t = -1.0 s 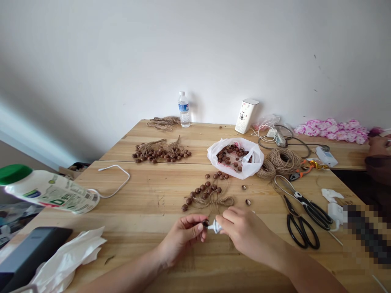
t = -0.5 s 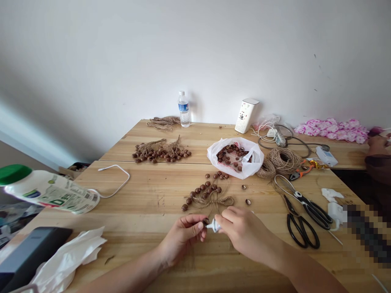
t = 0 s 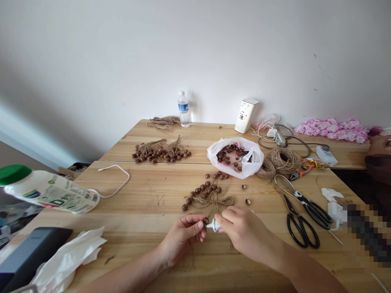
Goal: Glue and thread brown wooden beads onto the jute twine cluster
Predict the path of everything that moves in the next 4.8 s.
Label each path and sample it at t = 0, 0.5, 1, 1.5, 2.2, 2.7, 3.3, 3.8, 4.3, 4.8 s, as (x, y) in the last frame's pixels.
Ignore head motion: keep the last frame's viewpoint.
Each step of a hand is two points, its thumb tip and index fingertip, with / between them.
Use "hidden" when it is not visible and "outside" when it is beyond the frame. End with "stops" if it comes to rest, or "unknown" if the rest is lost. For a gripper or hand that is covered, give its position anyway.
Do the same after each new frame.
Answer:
white glue tube: (218, 225) (220, 224) (220, 225) (221, 224) (221, 222) (221, 222) (262, 208) (276, 211) stops
brown bead half shell: (205, 221) (205, 222) (206, 223) (205, 224) (206, 228) (206, 230) (183, 197) (189, 201) (189, 200) (165, 180)
left hand: (204, 223)/(207, 219) (203, 223)/(207, 219) (204, 224)/(208, 220) (203, 225)/(207, 221) (203, 230)/(207, 223) (204, 232)/(208, 224) (182, 201)/(185, 196) (186, 204)/(190, 202) (187, 203)/(190, 202) (165, 181)/(165, 183)
right hand: (225, 223)/(218, 224) (226, 222)/(221, 224) (226, 222)/(221, 225) (229, 222)/(225, 226) (227, 220)/(221, 220) (228, 219)/(221, 219) (268, 208)/(258, 207) (218, 218)/(221, 218) (222, 222)/(220, 221) (223, 222)/(219, 227)

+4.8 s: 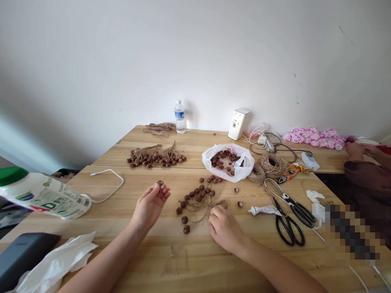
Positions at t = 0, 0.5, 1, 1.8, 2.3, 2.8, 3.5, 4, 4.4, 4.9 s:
brown bead half shell: (161, 183) (155, 181) (157, 182) (157, 182) (174, 191) (191, 213) (200, 224) (201, 226) stops
left hand: (160, 184)/(160, 185) (154, 183)/(156, 183) (157, 183)/(157, 184) (157, 184)/(158, 184) (172, 193)/(175, 191) (188, 216)/(192, 208) (199, 225)/(200, 223) (201, 227)/(202, 224) stops
right hand: (215, 223)/(212, 228) (212, 220)/(207, 228) (214, 227)/(206, 229) (226, 254)/(212, 253) (200, 243)/(203, 248) (211, 222)/(207, 225) (209, 223)/(206, 225) stops

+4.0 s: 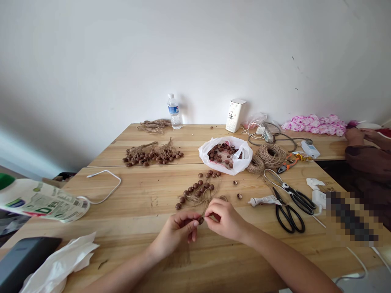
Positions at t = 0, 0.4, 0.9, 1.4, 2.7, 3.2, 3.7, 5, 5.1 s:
brown bead half shell: (239, 196) (239, 196) (239, 196) (239, 196) (220, 216) (220, 219) (218, 221) hidden hidden
left hand: (199, 221)/(201, 218) (199, 223)/(203, 223) (200, 222)/(202, 220) (197, 221)/(200, 219) (196, 218)/(198, 216) (200, 223)/(202, 220) (202, 226)/(204, 225) (203, 227)/(206, 227) (203, 227)/(206, 228)
right hand: (207, 218)/(205, 219) (207, 219)/(205, 220) (207, 218)/(207, 220) (251, 174)/(248, 175) (206, 226)/(206, 221) (209, 224)/(211, 228) stops

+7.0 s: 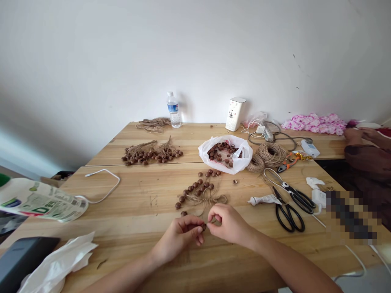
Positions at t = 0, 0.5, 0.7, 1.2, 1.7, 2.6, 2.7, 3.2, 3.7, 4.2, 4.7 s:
right hand: (210, 223)/(210, 222) (211, 223)/(210, 223) (211, 224)/(210, 223) (211, 225)/(210, 224) (211, 225)/(210, 223) (212, 225)/(209, 223) (212, 226)/(209, 224) (210, 226)/(209, 225) (225, 213)/(219, 201) (226, 212)/(215, 201) (225, 211)/(217, 209)

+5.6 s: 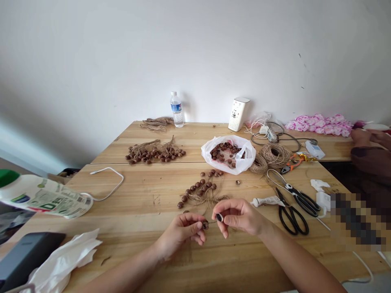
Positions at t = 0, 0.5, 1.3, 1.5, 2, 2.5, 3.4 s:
brown bead half shell: (219, 217) (213, 223) (207, 228) (207, 229) (206, 225) (205, 221) (204, 222)
left hand: (204, 224)/(205, 221) (204, 224)/(206, 222) (206, 227)/(208, 224) (206, 227)/(210, 228) (202, 227)/(206, 219) (200, 227)/(204, 215) (201, 224)/(201, 218)
right hand: (225, 221)/(216, 215) (214, 228)/(206, 220) (207, 231)/(208, 234) (205, 233)/(208, 235) (205, 232)/(214, 233) (204, 225)/(207, 228) (204, 225)/(209, 236)

